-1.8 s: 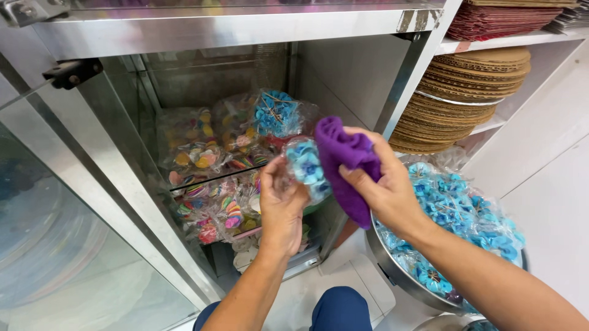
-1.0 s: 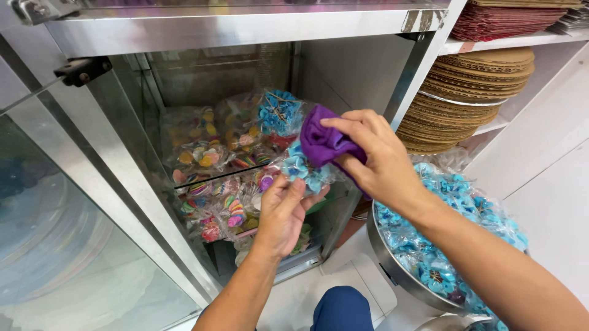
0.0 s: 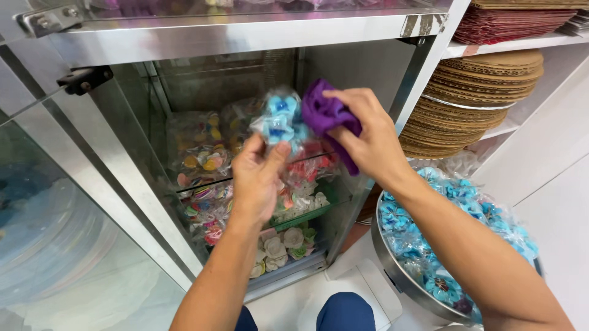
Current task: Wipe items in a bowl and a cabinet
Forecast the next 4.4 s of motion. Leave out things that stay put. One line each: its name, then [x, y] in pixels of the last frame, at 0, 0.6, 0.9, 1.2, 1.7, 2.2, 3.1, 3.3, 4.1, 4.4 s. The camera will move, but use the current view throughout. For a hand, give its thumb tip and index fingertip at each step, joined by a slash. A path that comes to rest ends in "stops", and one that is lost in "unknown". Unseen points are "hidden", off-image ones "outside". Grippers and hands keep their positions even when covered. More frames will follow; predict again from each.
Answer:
purple cloth: [327, 115] [318, 103] [322, 125] [332, 137] [338, 141] [341, 136] [395, 148] [424, 164] [489, 183] [491, 181]
bag of blue sugar flowers: [280, 122] [281, 101] [282, 105] [290, 112] [289, 99] [282, 92] [300, 110] stops
left hand: [286, 144]/[280, 126] [291, 116]/[283, 92] [293, 123]/[287, 95] [291, 129]/[294, 103] [286, 124]/[288, 95] [285, 115]/[282, 87] [332, 145]/[323, 114] [378, 190]/[385, 177] [450, 228]/[476, 222] [435, 222]/[468, 215]
right hand: [326, 125]/[326, 92] [310, 99]/[320, 89] [306, 117]/[310, 114] [312, 130]/[316, 126] [319, 135]/[323, 125] [320, 129]/[327, 119] [389, 151]/[388, 124] [418, 164]/[416, 137] [483, 181]/[482, 155] [484, 178]/[486, 153]

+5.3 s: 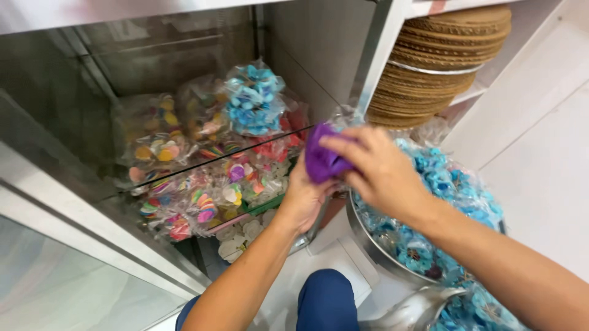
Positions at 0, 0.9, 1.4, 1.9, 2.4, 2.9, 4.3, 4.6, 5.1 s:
purple cloth: [326, 154] [311, 126] [293, 173] [276, 172] [272, 164] [282, 139] [326, 169] [347, 132] [286, 142]
bag of blue sugar flowers: [342, 129] [299, 160] [268, 153] [260, 154] [283, 157] [274, 175] [284, 178] [287, 169] [286, 171]
left hand: [344, 176]/[325, 142] [307, 186]/[283, 144] [287, 186]/[263, 142] [287, 184]/[263, 142] [297, 194]/[272, 147] [288, 194]/[275, 156] [289, 193]/[269, 131] [289, 176]/[276, 158] [291, 181]/[273, 157]
right hand: [345, 170]/[325, 141] [335, 137]/[310, 108] [313, 174]/[284, 159] [296, 167]/[271, 156] [293, 161]/[267, 144] [318, 143]/[277, 119] [320, 165]/[306, 138] [343, 137]/[339, 92] [311, 155]/[283, 124]

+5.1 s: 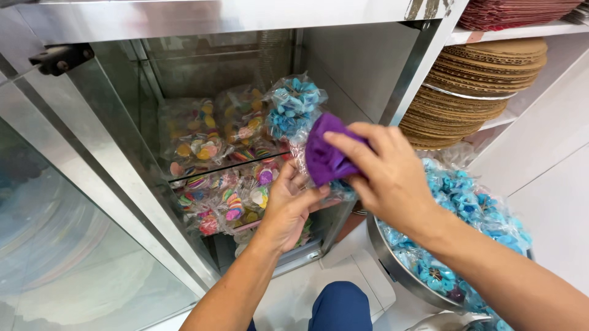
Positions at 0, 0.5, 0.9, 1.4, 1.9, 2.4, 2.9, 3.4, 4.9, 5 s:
purple cloth: [330, 151] [339, 145] [317, 191] [311, 197] [315, 183] [351, 104] [344, 106] [343, 115] [482, 172] [482, 172]
bag of blue sugar flowers: [324, 178] [326, 176] [314, 156] [314, 159] [316, 153] [274, 72] [309, 74] [302, 76] [297, 80] [297, 80]
left hand: [328, 188]/[312, 165] [320, 187]/[316, 158] [304, 193]/[299, 166] [304, 200]/[301, 180] [308, 200]/[305, 178] [268, 106]/[260, 71] [287, 91]/[306, 74] [301, 113]/[307, 83] [423, 203]/[433, 172] [422, 197]/[421, 183]
right hand: [351, 165]/[331, 134] [360, 158]/[341, 127] [341, 198]/[313, 175] [332, 202]/[305, 181] [332, 190]/[311, 169] [347, 114]/[349, 76] [340, 90]/[345, 81] [334, 101]/[339, 92] [476, 164]/[481, 144] [476, 165]/[480, 143]

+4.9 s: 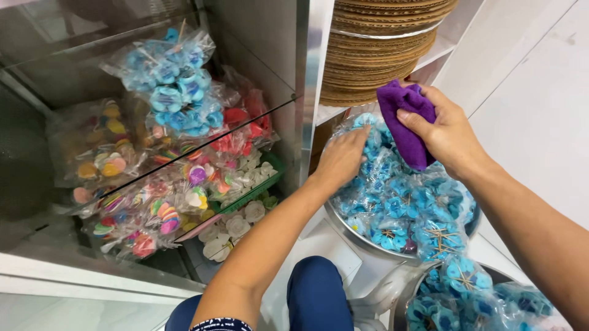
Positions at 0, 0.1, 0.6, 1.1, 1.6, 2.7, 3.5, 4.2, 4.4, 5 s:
purple cloth: [406, 120] [406, 120] [397, 121] [274, 144] [231, 150] [194, 223] [178, 202] [189, 150] [184, 155] [184, 178]
bag of blue sugar flowers: [370, 140] [369, 140] [345, 147] [293, 178] [243, 176] [209, 159] [217, 195] [229, 183] [206, 178] [211, 187]
left hand: [365, 160]/[369, 126] [363, 155]/[360, 140] [338, 151]/[335, 141] [279, 170]/[271, 151] [230, 187]/[216, 159] [203, 187]/[181, 157] [212, 191]/[202, 171] [210, 192]/[194, 164] [195, 188]/[177, 161] [209, 189]/[188, 164]
right hand: [398, 113]/[401, 88] [398, 114]/[401, 88] [382, 118]/[387, 89] [292, 162]/[269, 130] [263, 156]/[220, 130] [214, 219]/[174, 214] [201, 186]/[159, 191] [218, 150]/[169, 137] [212, 157]/[171, 140] [207, 175]/[166, 165]

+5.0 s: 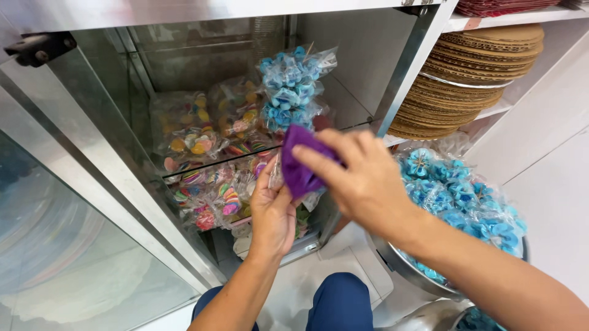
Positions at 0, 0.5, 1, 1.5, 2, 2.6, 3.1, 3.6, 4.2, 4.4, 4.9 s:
purple cloth: [305, 161] [321, 140] [330, 132] [338, 166] [321, 133] [305, 163] [296, 164] [313, 140] [313, 146] [304, 143] [286, 167]
bag of blue sugar flowers: [296, 179] [299, 169] [286, 156] [295, 152] [290, 147] [280, 144] [306, 138] [286, 151] [280, 149] [282, 148] [273, 130]
left hand: [296, 180]/[280, 156] [289, 178]/[276, 154] [273, 174]/[257, 150] [276, 168]/[263, 140] [302, 179]/[291, 146] [268, 165]/[264, 142] [293, 171]/[284, 147] [282, 164]/[281, 143] [271, 167]/[267, 142] [278, 170]/[279, 149] [254, 154]/[256, 133]
right hand: [317, 164]/[301, 147] [351, 150]/[317, 125] [348, 154]/[329, 120] [331, 155]/[328, 131] [327, 153]/[321, 116] [329, 168]/[299, 153] [309, 167]/[295, 150] [336, 147]/[310, 124] [330, 152]/[311, 131] [318, 149]/[302, 127] [299, 171]/[284, 153]

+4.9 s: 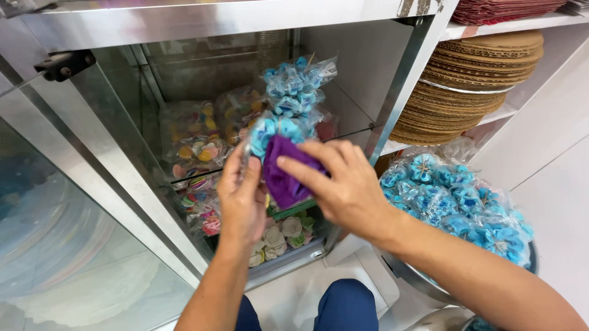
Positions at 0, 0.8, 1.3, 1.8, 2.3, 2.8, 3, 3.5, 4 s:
purple cloth: [288, 172] [347, 136] [411, 135] [463, 144] [505, 148] [513, 150] [517, 149] [493, 144] [393, 138]
bag of blue sugar flowers: [274, 136] [249, 128] stops
bag of blue sugar flowers: hidden hidden hidden hidden [496, 236] [496, 236] [504, 243] [437, 181] [382, 173]
left hand: [257, 159]/[259, 139] [229, 111]/[227, 109] [229, 107]/[230, 102] [368, 169]/[373, 164] [511, 259]/[503, 212] [496, 259]/[494, 232] [498, 259]/[492, 242] [444, 179]/[414, 151] [394, 185]/[371, 140]
right hand: [300, 175]/[285, 158] [353, 152]/[344, 121] [411, 151]/[409, 117] [462, 157]/[462, 126] [503, 160]/[506, 126] [512, 164]/[513, 128] [515, 165]/[517, 127] [485, 161]/[494, 125] [405, 153]/[395, 122]

